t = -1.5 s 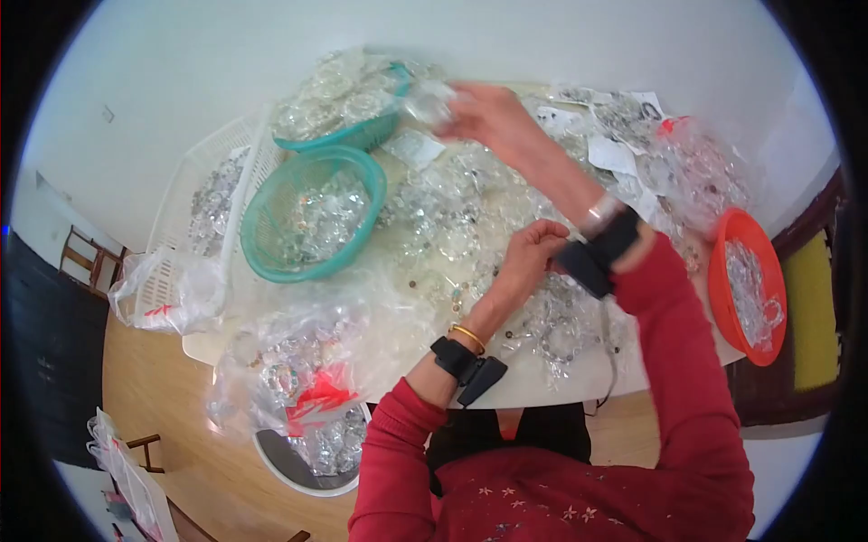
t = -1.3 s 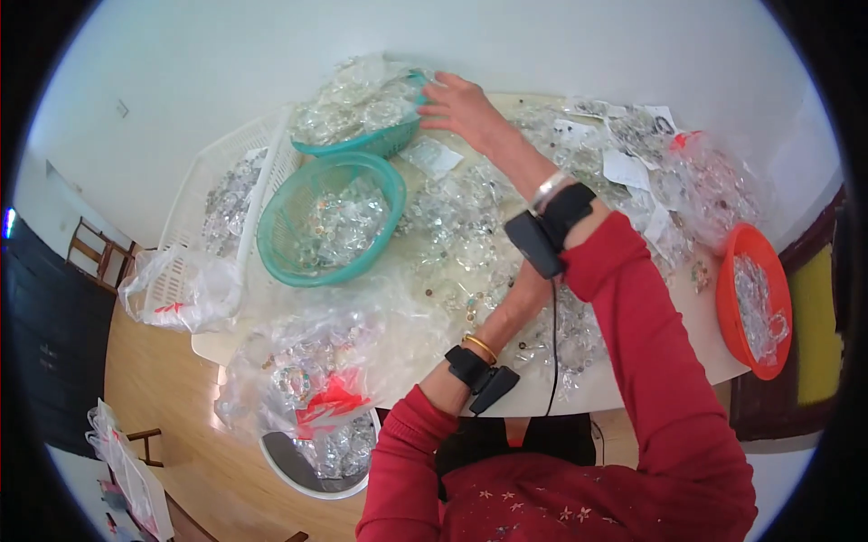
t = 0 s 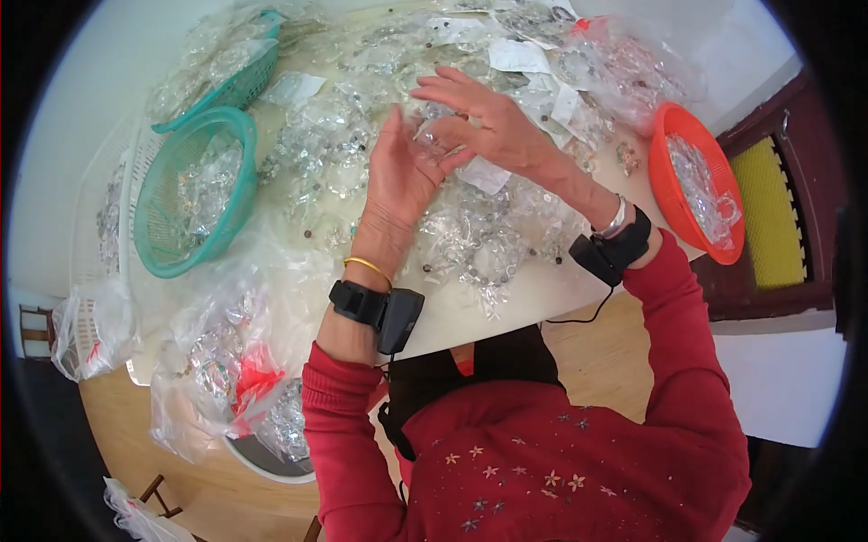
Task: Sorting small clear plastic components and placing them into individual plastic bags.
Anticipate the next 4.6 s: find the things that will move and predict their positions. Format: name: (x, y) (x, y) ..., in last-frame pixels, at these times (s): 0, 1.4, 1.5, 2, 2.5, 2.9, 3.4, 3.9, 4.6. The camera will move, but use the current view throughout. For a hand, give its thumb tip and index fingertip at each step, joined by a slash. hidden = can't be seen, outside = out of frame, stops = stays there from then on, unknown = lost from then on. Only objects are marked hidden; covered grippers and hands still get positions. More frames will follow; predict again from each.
bagged clear bead bracelet: (434, 135) (297, 18) (253, 7) (253, 7) hidden hidden hidden hidden hidden
bagged bracelet with dark red bead: hidden hidden hidden (369, 102) (443, 68) (463, 122) (464, 127) (464, 139) (468, 144)
left hand: (397, 109)/(441, 109) (453, 139)/(459, 126) (458, 139)/(464, 127) (464, 149)/(473, 139) (441, 119)/(451, 115) (437, 120)/(446, 121) (443, 126)/(453, 131) (446, 126)/(455, 129) (452, 126)/(463, 129)
right hand: (440, 115)/(428, 90) outside outside (386, 115)/(382, 91) (443, 51)/(439, 68) (481, 96)/(470, 107) (480, 115)/(479, 115) (473, 130)/(467, 118) (475, 129)/(476, 134)

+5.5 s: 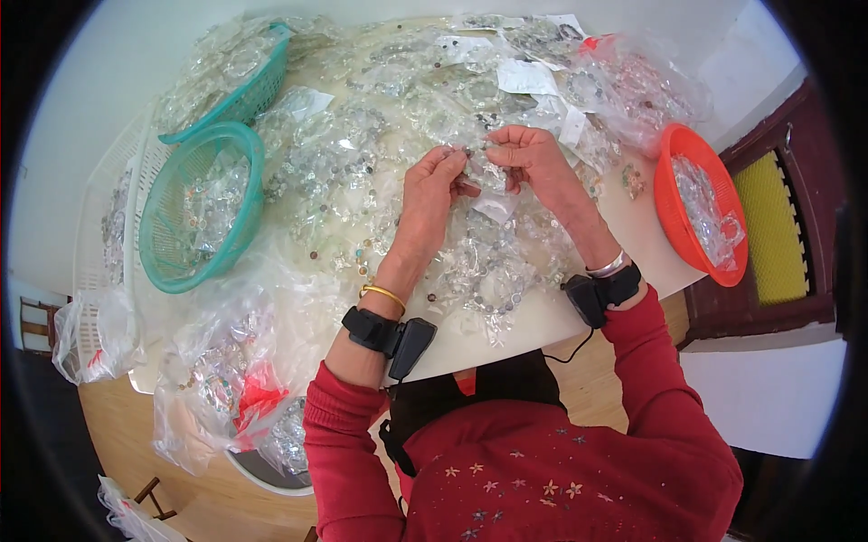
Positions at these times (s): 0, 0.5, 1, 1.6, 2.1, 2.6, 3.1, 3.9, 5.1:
bagged bracelet with dark red bead: (481, 165) (495, 154) (482, 165) (538, 127) (479, 166) (478, 162) (595, 127) hidden hidden
small white paper slip: (305, 104) (305, 104) (305, 104) (305, 104) (305, 104) (305, 104) (305, 104) (312, 100) (416, 67)
long white paper strip: (494, 206) (494, 206) (494, 206) (494, 206) (494, 206) (494, 206) (527, 170) (501, 169) (501, 169)
left hand: (459, 152)/(471, 157) (446, 141)/(468, 155) (460, 150)/(471, 154) (460, 153)/(470, 162) (454, 146)/(470, 149) (445, 148)/(458, 140) (479, 190)/(482, 165) (324, 100)/(313, 93) (421, 81)/(404, 61)
right hand: (490, 150)/(487, 144) (501, 133)/(494, 133) (488, 146)/(485, 147) (531, 113)/(518, 123) (487, 152)/(483, 144) (511, 163)/(500, 138) (607, 139)/(616, 122) (578, 191)/(578, 169) (576, 181)/(574, 164)

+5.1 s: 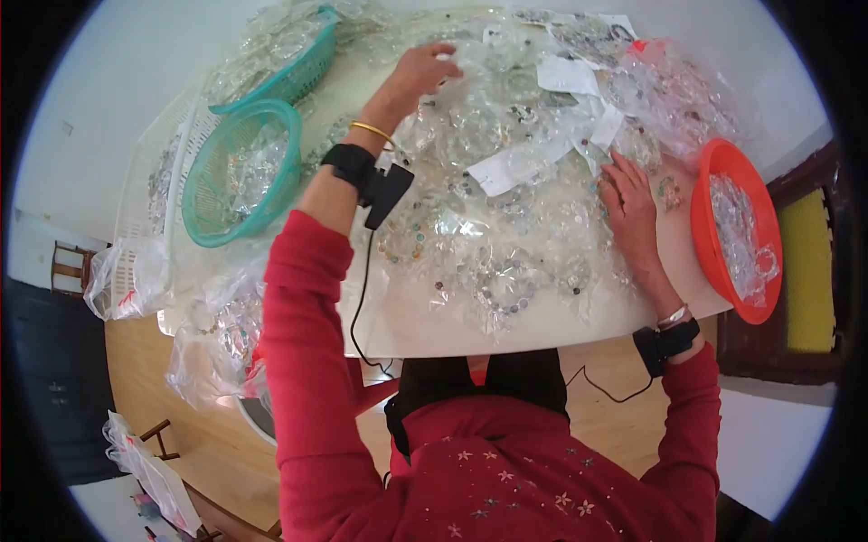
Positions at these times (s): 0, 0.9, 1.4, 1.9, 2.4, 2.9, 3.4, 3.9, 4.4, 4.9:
small white paper slip: (454, 57) (433, 70) stops
bagged pale bead bracelet: hidden (463, 189) (441, 199) (423, 214) hidden hidden hidden hidden hidden hidden
bagged clear bead bracelet: hidden hidden hidden hidden hidden hidden (415, 124) (420, 119) (381, 104) (377, 96)
left hand: (458, 71)/(445, 51) (445, 193)/(453, 168) (420, 206)/(417, 222) (386, 222)/(377, 194) (403, 252)/(396, 219) (374, 191)/(371, 182) (394, 131)/(396, 112) (409, 121)/(400, 103) (376, 111)/(386, 98) (379, 94)/(376, 88)
right hand: (607, 185)/(608, 167) (506, 188)/(498, 179) (458, 196)/(458, 197) (483, 272)/(472, 238) (506, 240)/(484, 217) (561, 163)/(543, 141) stops

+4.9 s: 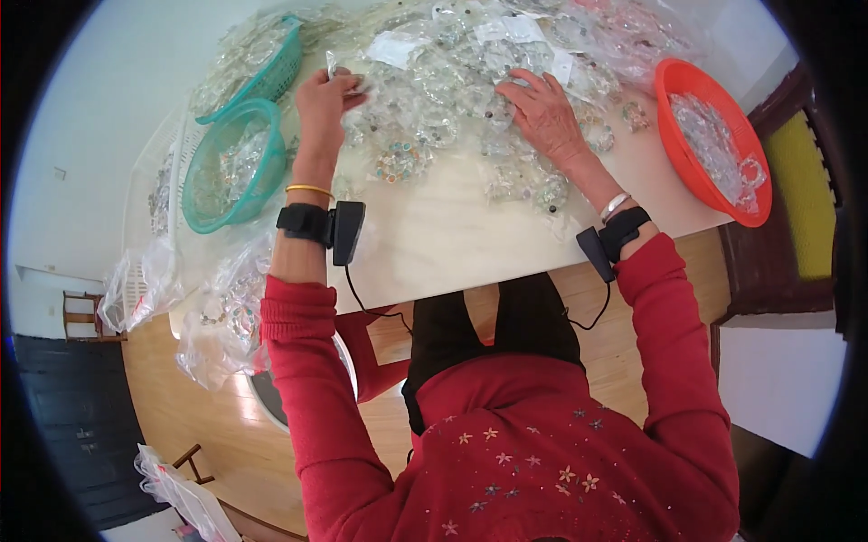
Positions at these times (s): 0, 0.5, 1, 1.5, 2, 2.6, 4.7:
bagged clear bead bracelet: hidden (438, 128) (410, 120) (407, 144) (307, 31) hidden hidden
bagged gray bead bracelet: hidden hidden hidden hidden hidden (323, 121) (352, 119)
left hand: (346, 74)/(343, 70) (437, 142)/(423, 109) (397, 109)/(392, 101) (383, 136)/(385, 132) (287, 57)/(291, 49) (353, 145)/(342, 126) (343, 107)/(345, 105)

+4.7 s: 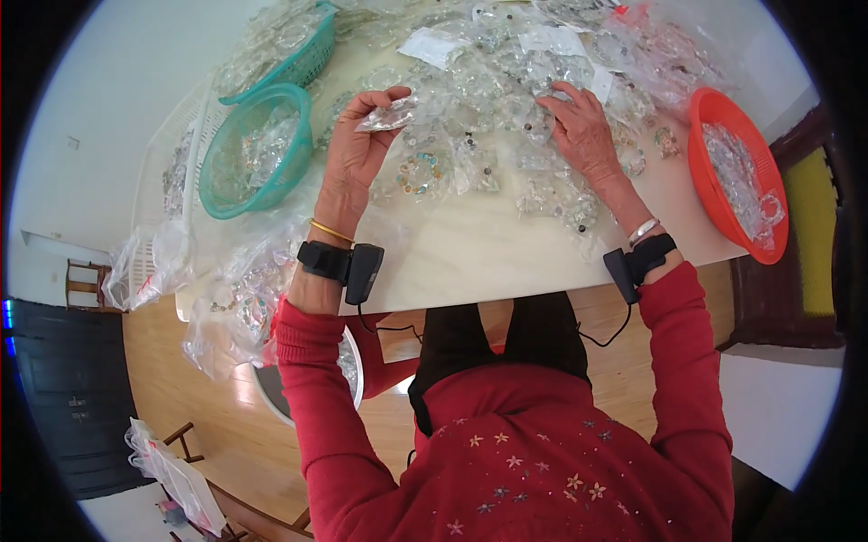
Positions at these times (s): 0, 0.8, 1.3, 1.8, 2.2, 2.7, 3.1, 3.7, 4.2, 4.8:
bagged gray bead bracelet: (388, 115) (421, 109) hidden hidden hidden hidden hidden hidden hidden hidden
bagged bracelet with dark bead: hidden hidden (390, 118) (395, 108) (412, 119) (416, 129) (418, 129) (424, 124) (356, 10) hidden
left hand: (380, 101)/(383, 100) (418, 108)/(415, 102) (398, 128)/(381, 104) (406, 122)/(382, 94) (403, 115)/(400, 108) (406, 123)/(405, 116) (409, 125)/(404, 115) (415, 110)/(416, 109) (345, 22)/(348, 22) (395, 140)/(397, 115)

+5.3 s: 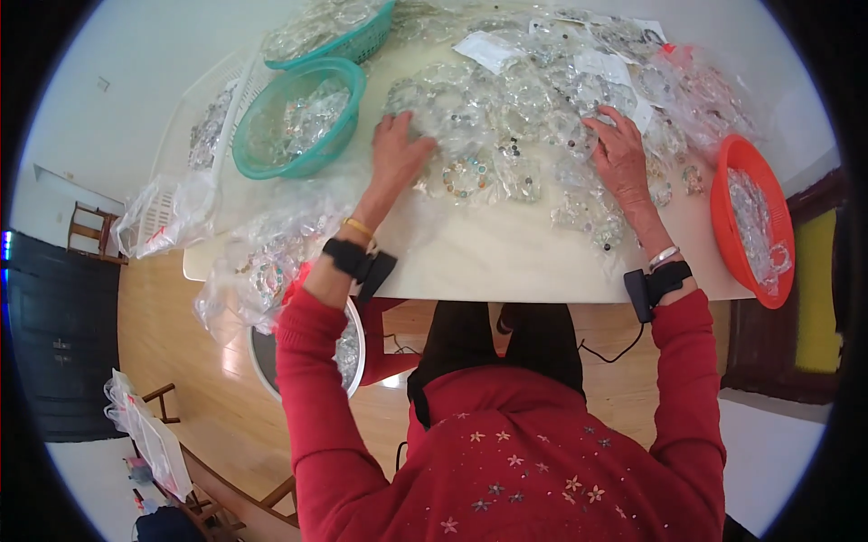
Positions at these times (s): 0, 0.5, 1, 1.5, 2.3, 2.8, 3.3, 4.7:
bagged gray and white bead bracelet: hidden hidden (436, 98) (453, 84) (481, 76) (461, 95) (459, 100) (454, 102)
left hand: (430, 142)/(413, 113) (434, 93)/(430, 70) (416, 112)/(411, 89) (443, 100)/(434, 80) (461, 91)/(462, 80) (448, 107)/(445, 97) (435, 120)/(436, 115) (415, 104)/(406, 98)

